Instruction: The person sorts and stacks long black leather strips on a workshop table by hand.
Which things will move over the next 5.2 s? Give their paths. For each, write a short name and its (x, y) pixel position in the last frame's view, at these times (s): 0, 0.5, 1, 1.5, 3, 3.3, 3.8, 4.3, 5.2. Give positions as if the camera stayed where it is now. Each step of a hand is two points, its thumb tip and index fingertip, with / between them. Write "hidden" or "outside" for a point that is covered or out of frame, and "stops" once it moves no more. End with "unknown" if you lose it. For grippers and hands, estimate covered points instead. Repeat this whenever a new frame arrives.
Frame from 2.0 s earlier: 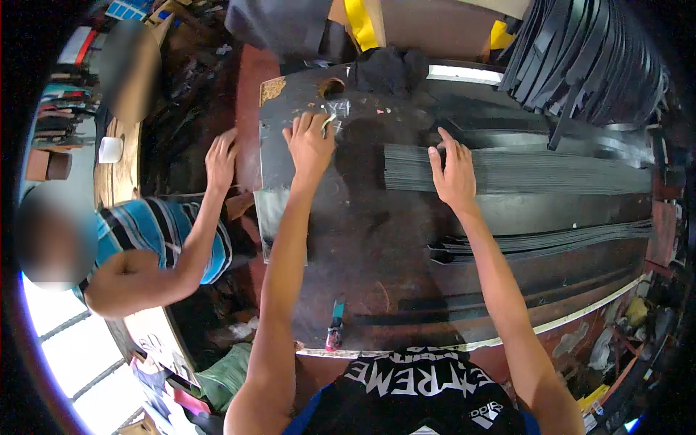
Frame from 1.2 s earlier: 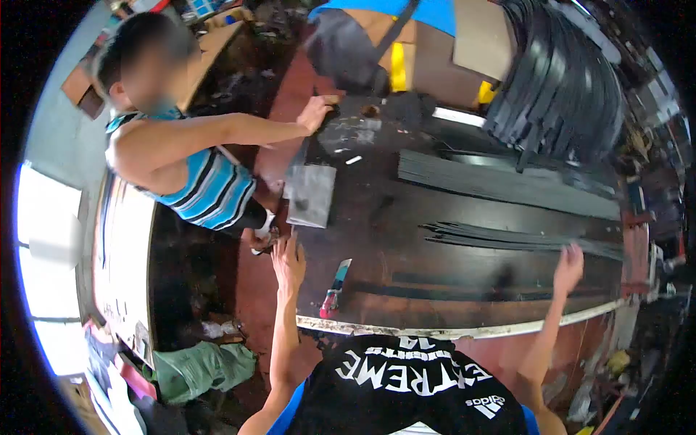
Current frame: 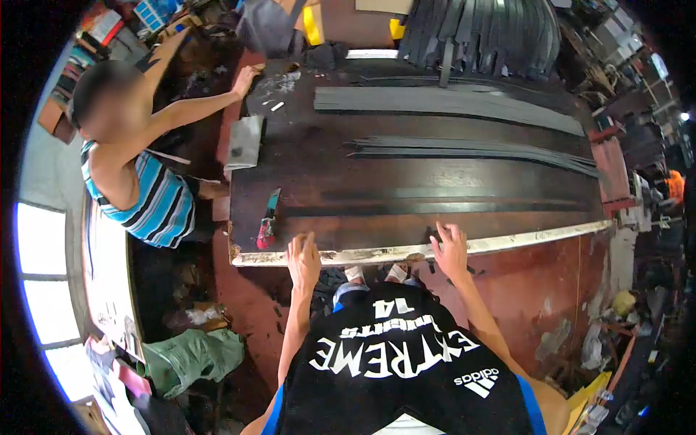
red and teal utility knife: (269, 219) (270, 215) (258, 195) (262, 195) (250, 194) (248, 202) stops
long black leather strip: (435, 194) (435, 194) (435, 194) (435, 194) (435, 194) (435, 194) (435, 194) (472, 196) (506, 163)
left hand: (314, 246)/(312, 233) (275, 229)/(257, 218) (262, 204)/(248, 196) (265, 205)/(254, 195) (251, 214)/(237, 208) (332, 215)/(330, 204) (406, 208)/(404, 200) (413, 200)/(413, 185) (444, 157)/(443, 157)
right hand: (432, 239)/(438, 224) (436, 231)/(439, 221) (504, 209)/(506, 201) (509, 237)/(515, 229) (509, 286)/(514, 286) (544, 235)/(548, 229) (543, 204)/(544, 194) (546, 198)/(546, 187) (572, 175)/(569, 168)

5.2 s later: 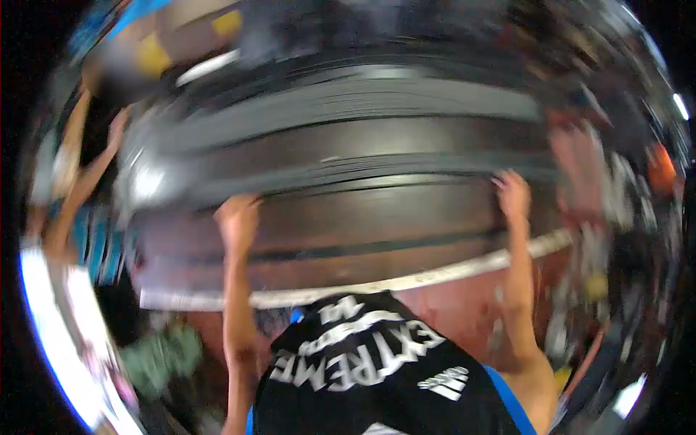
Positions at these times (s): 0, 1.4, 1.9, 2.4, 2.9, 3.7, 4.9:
bundle of long black leather strips: (375, 166) (352, 167) (355, 171) (355, 180) (349, 162) (323, 179) (385, 182)
long black leather strip: (375, 182) (335, 182) (341, 182) hidden hidden hidden hidden
left hand: (256, 202)/(258, 200) (272, 211)/(251, 182) (288, 194)/(272, 167) (284, 196)/(269, 163) (273, 198)/(258, 172) (221, 226)/(206, 203) (390, 200)/(380, 169)
right hand: (504, 188)/(501, 176) (497, 181)/(496, 149) (509, 181)/(513, 152) (505, 179)/(512, 153) (474, 177)/(485, 153) (454, 196)/(467, 163) (518, 189)/(534, 163)

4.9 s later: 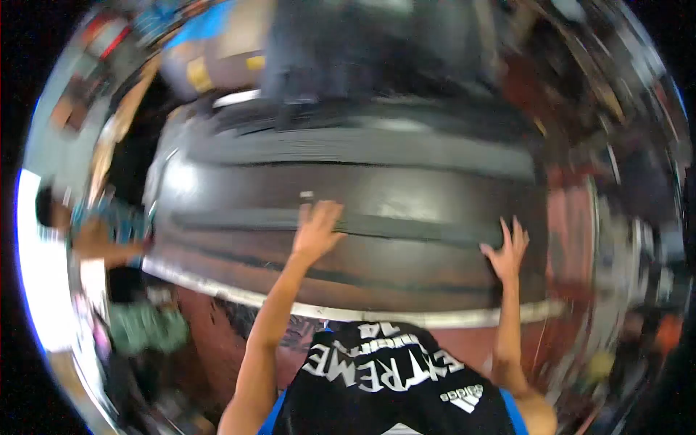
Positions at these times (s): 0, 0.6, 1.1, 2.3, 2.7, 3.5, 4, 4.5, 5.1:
bundle of long black leather strips: (364, 225) (406, 236) (379, 241) (310, 209) (304, 206) (304, 213) (305, 217) (303, 221) (314, 231)
left hand: (344, 235)/(338, 207) (406, 242)/(409, 214) (408, 246)/(413, 218) (175, 249)/(172, 244) (162, 235)/(159, 228) (173, 223)/(170, 213) (172, 222)/(171, 212) (172, 222)/(170, 210) (167, 204)/(164, 192)
right hand: (484, 246)/(505, 220) (494, 252)/(523, 230) (500, 248)/(521, 225) (204, 237)/(198, 216) (189, 227)/(183, 203) (192, 226)/(185, 201) (192, 227)/(188, 196) (188, 226)/(186, 195) (197, 205)/(199, 195)

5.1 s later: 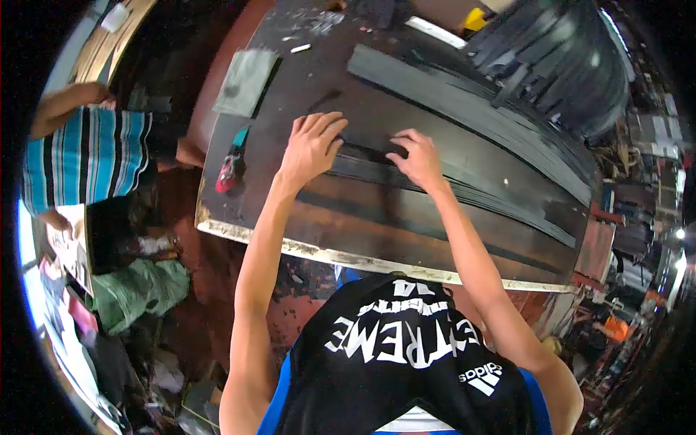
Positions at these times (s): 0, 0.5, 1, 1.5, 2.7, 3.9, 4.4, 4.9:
bundle of long black leather strips: (462, 194) (462, 194) (462, 194) (462, 194) (462, 194) (463, 193) (489, 208) (477, 210)
black leather strip with chalk marks: (457, 183) (476, 185) (530, 149) (537, 120) (526, 119) hidden hidden hidden
left hand: (337, 142)/(344, 120) (334, 137)/(336, 114) (362, 93)/(362, 72) (462, 81)/(461, 67) (430, 56)/(441, 39) (429, 194)/(431, 169) (415, 191)/(418, 167) (409, 200)/(410, 176)
right hand: (389, 156)/(393, 142) (512, 199)/(517, 187) (599, 198)/(604, 191) (569, 124)/(566, 120) (513, 87)/(513, 81) (517, 222)/(525, 205) (551, 239)/(560, 226) (559, 247)/(567, 235)

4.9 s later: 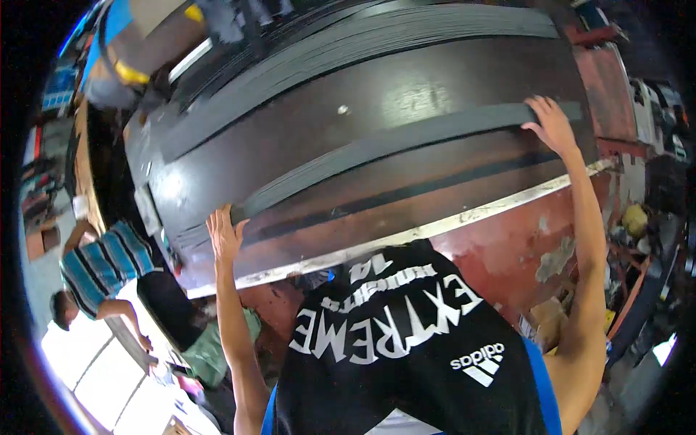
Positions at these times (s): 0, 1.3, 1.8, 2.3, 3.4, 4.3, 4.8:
bundle of long black leather strips: (375, 147) (352, 230) (362, 223) (384, 206) (443, 179) (556, 161) (558, 162)
left hand: (245, 219)/(228, 204) (245, 275)/(240, 261) (249, 277)/(242, 259) (256, 271)/(253, 257) (285, 264)/(278, 247) (566, 173)/(577, 155) (565, 171)/(578, 155)
right hand: (526, 125)/(528, 99) (489, 218)/(484, 194) (485, 207)/(481, 192) (501, 198)/(501, 184) (527, 186)/(525, 172) (499, 278)/(499, 277) (508, 258)/(507, 255)

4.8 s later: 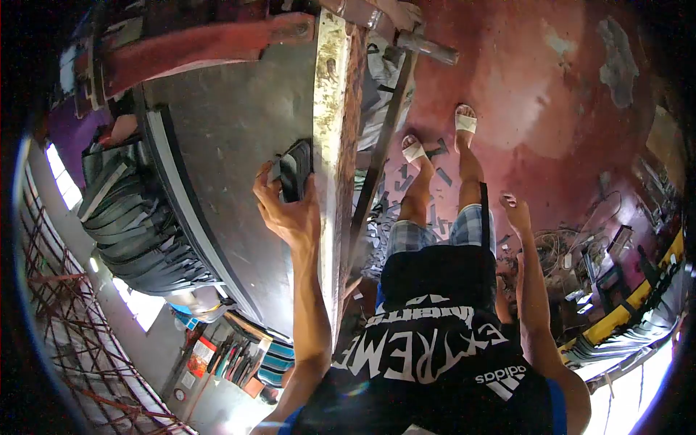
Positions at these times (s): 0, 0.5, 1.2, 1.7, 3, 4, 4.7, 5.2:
bundle of long black leather strips: (296, 185) (294, 172) (295, 180) (293, 188) (313, 209) (316, 213) (314, 219) (295, 172)
left hand: (309, 180)/(268, 166) (307, 173)/(266, 158) (305, 187)/(265, 168) (301, 190)/(261, 171) (305, 169)/(257, 152) (309, 171)/(261, 155) (299, 172)/(283, 170) (304, 166)/(271, 160)
right hand: (500, 200)/(501, 193) (501, 214)/(503, 208) (506, 226)/(506, 218) (496, 224)/(498, 219) (486, 226)/(486, 221) (474, 225)/(476, 220) (480, 224)/(480, 219) (509, 215)/(509, 207)

